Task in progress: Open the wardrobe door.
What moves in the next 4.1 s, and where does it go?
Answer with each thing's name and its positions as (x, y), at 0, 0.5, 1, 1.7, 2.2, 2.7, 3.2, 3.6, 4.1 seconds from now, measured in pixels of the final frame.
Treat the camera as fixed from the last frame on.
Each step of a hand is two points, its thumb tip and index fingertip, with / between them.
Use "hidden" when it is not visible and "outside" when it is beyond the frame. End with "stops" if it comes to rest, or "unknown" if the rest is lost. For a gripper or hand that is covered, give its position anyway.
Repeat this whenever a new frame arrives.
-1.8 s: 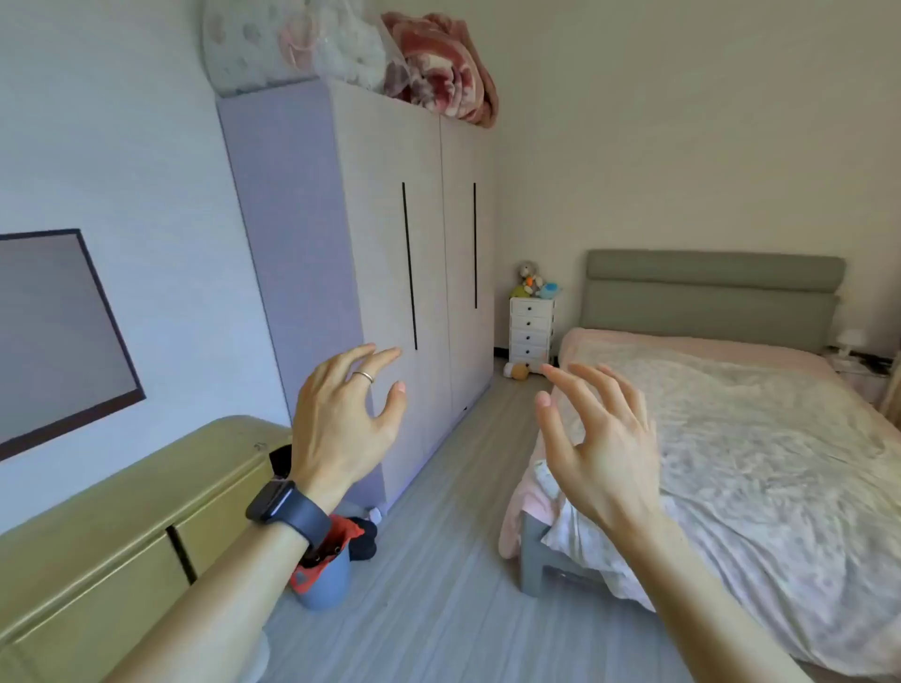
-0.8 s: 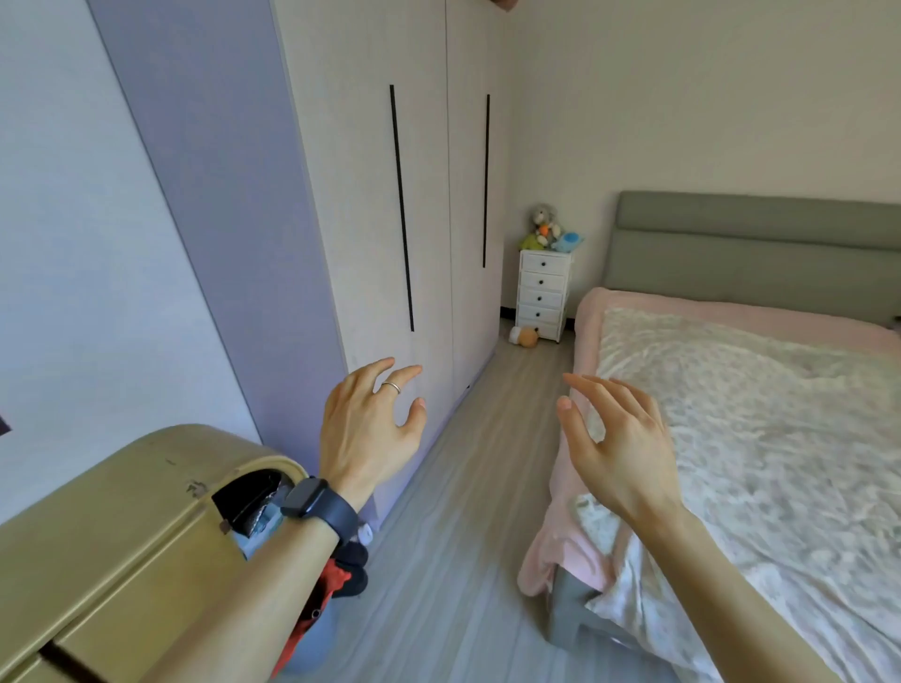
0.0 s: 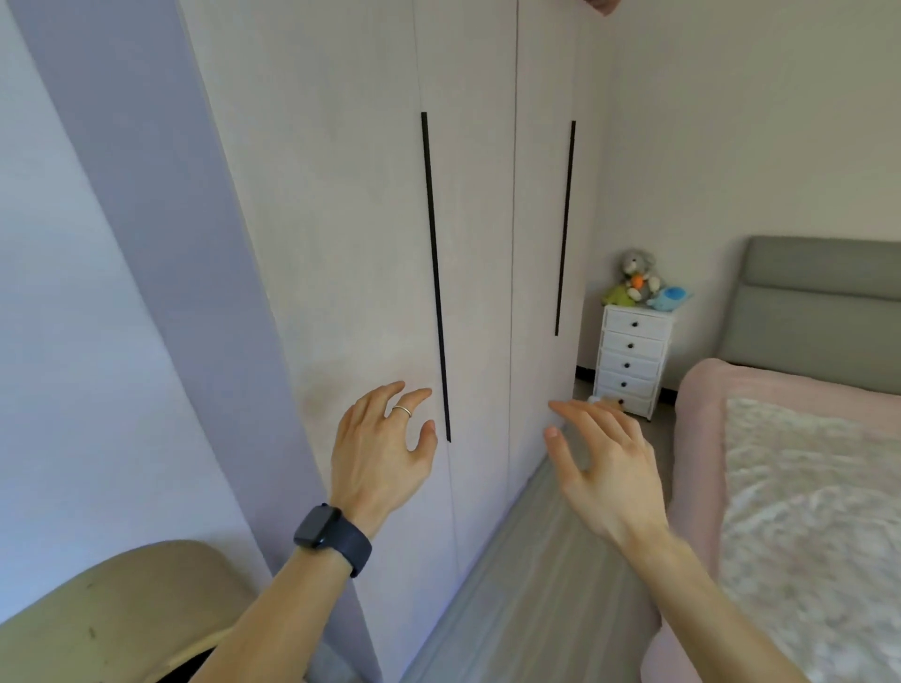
wardrobe door with long black handle: (359, 310) (359, 310) (359, 310) (346, 278) (369, 278) (439, 276) (468, 308) (466, 321) (474, 321)
left hand: (424, 423)/(423, 392) (447, 303)/(441, 285) (436, 261)/(425, 236) (430, 263)/(424, 271) (443, 268)/(440, 274) (500, 281)/(499, 281) (543, 315)/(540, 310) (539, 325)/(538, 293) (544, 374)/(556, 344)
right hand: (556, 431)/(549, 407) (515, 312)/(513, 304) (464, 255)/(461, 235) (441, 265)/(442, 238) (443, 264)/(443, 237) (490, 294)/(462, 281) (549, 379)/(500, 366) (545, 443)/(494, 387) (544, 441)/(497, 405)

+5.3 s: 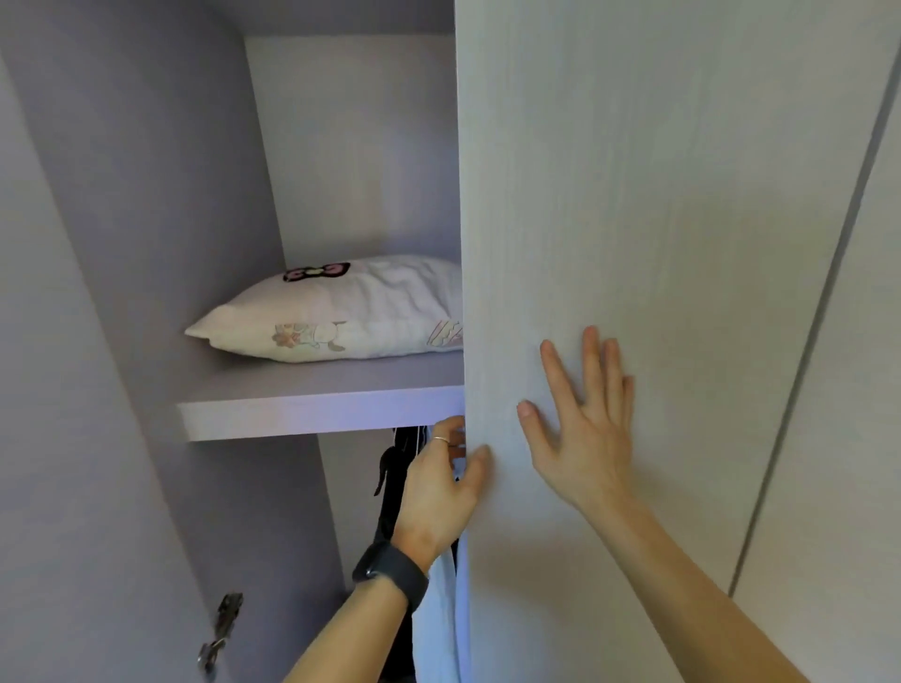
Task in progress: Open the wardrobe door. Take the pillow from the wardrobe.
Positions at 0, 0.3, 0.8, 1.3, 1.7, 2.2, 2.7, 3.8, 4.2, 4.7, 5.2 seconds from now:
plain wardrobe door without handle: (633, 352) (623, 340) (617, 382) (668, 523) (804, 652) outside outside stops
pale pink pillow with bow patch: (373, 310) (373, 310) (373, 310) (373, 310) (373, 310) (373, 310) (373, 310) (373, 310) (454, 286) (468, 297) (523, 358)
left hand: (484, 448)/(480, 423) (476, 446)/(474, 439) (483, 473)/(476, 470) (536, 649)/(557, 618) outside outside outside (440, 327)/(438, 291) (471, 332)/(456, 295) (458, 339)/(451, 318) (406, 382)/(403, 357)
right hand: (532, 403)/(555, 346) (528, 404)/(553, 353) (539, 445)/(570, 392) outside outside outside outside (548, 289)/(556, 263) (551, 308)/(567, 294) (571, 320)/(582, 317) (555, 460)/(548, 459)

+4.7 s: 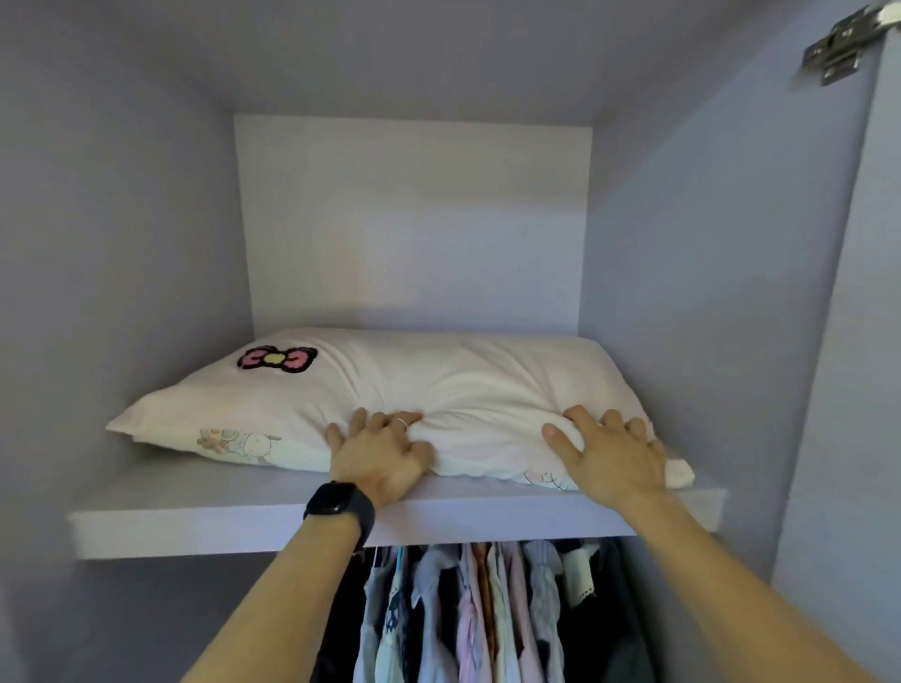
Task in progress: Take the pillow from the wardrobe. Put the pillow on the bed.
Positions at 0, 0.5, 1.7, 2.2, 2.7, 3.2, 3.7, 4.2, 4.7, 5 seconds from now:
pale pink pillow with bow patch: (429, 401) (478, 486) (407, 504) (406, 576) outside outside hidden hidden hidden hidden
left hand: (421, 441)/(418, 412) (342, 514)/(348, 471) (317, 420)/(268, 422) (325, 492)/(260, 464) outside unknown
right hand: (553, 424)/(566, 417) (525, 642)/(519, 629) (448, 387)/(482, 372) (483, 487)/(558, 440) outside/(624, 631) outside unknown

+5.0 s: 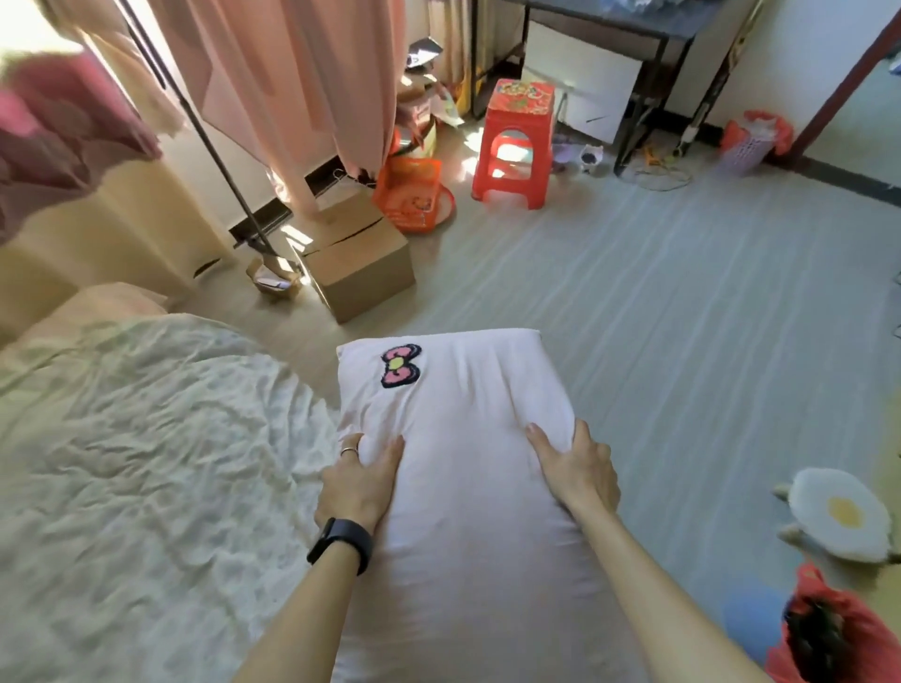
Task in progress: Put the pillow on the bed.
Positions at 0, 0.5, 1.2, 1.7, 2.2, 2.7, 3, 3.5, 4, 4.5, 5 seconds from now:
pale pink pillow with bow patch: (465, 500) (502, 342) (332, 246) (220, 217) (93, 172) outside outside outside outside outside outside
left hand: (399, 433)/(360, 432) (431, 316)/(385, 357) (255, 240)/(234, 281) (138, 231)/(133, 272) (13, 188)/(10, 226) outside outside outside outside outside outside
right hand: (534, 423)/(568, 432) (522, 273)/(547, 277) (345, 180)/(372, 184) (208, 160)/(236, 165) (80, 128)/(108, 134) outside outside outside outside outside outside

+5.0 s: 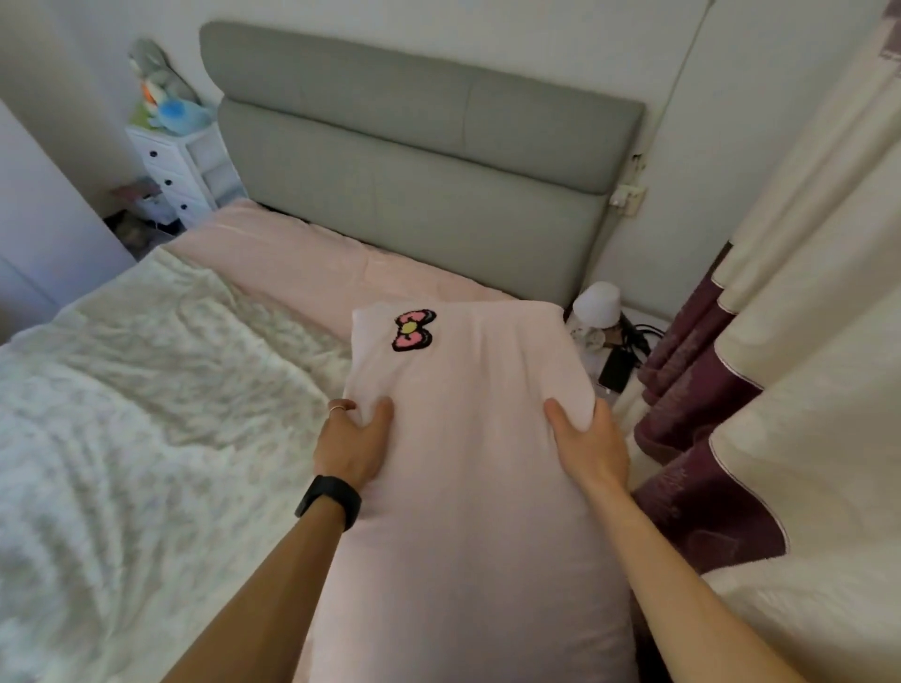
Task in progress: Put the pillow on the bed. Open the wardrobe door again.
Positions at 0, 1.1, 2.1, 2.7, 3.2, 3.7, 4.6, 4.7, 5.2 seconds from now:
pale pink pillow with bow patch: (472, 472) (467, 278) (429, 273) (425, 294) stops
left hand: (388, 396)/(357, 404) (407, 265)/(389, 287) (430, 275)/(403, 276) (439, 301)/(412, 302) (466, 330)/(439, 328) (371, 336)/(348, 347) unknown
right hand: (552, 398)/(583, 402) (485, 229)/(499, 240) (453, 269)/(450, 262) (459, 287)/(456, 277) (482, 306)/(480, 295) (398, 278)/(384, 280) unknown

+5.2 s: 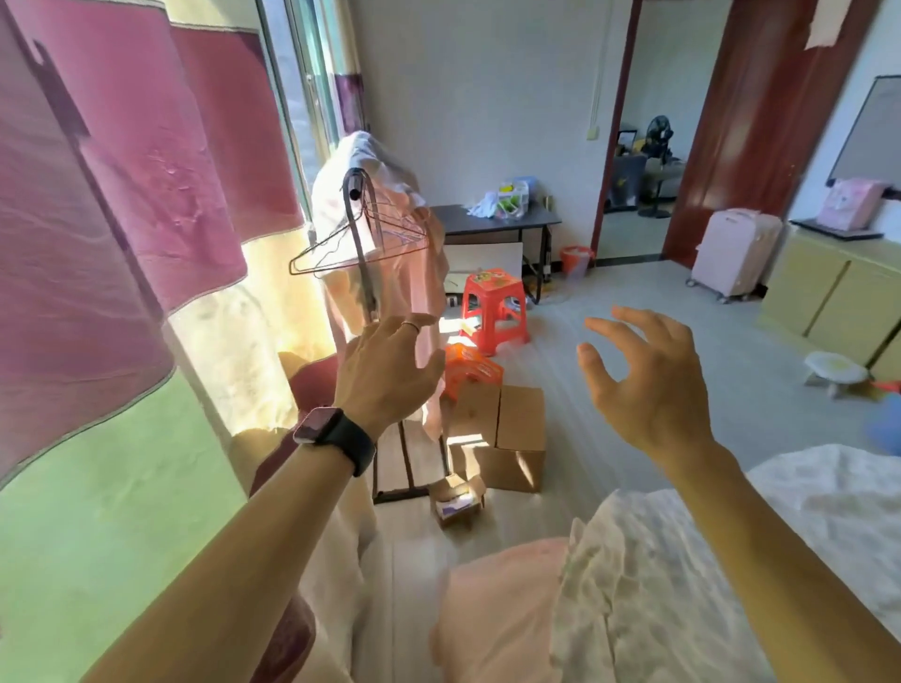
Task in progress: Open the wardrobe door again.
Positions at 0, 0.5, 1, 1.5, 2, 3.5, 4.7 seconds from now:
left hand: (443, 347)/(433, 315) (470, 291)/(470, 276) (551, 256)/(555, 245) (667, 215)/(674, 206) (765, 180)/(774, 173) outside outside
right hand: (587, 344)/(590, 326) (549, 296)/(559, 289) (601, 269)/(614, 265) (714, 221)/(725, 216) (810, 196)/(823, 195) outside outside

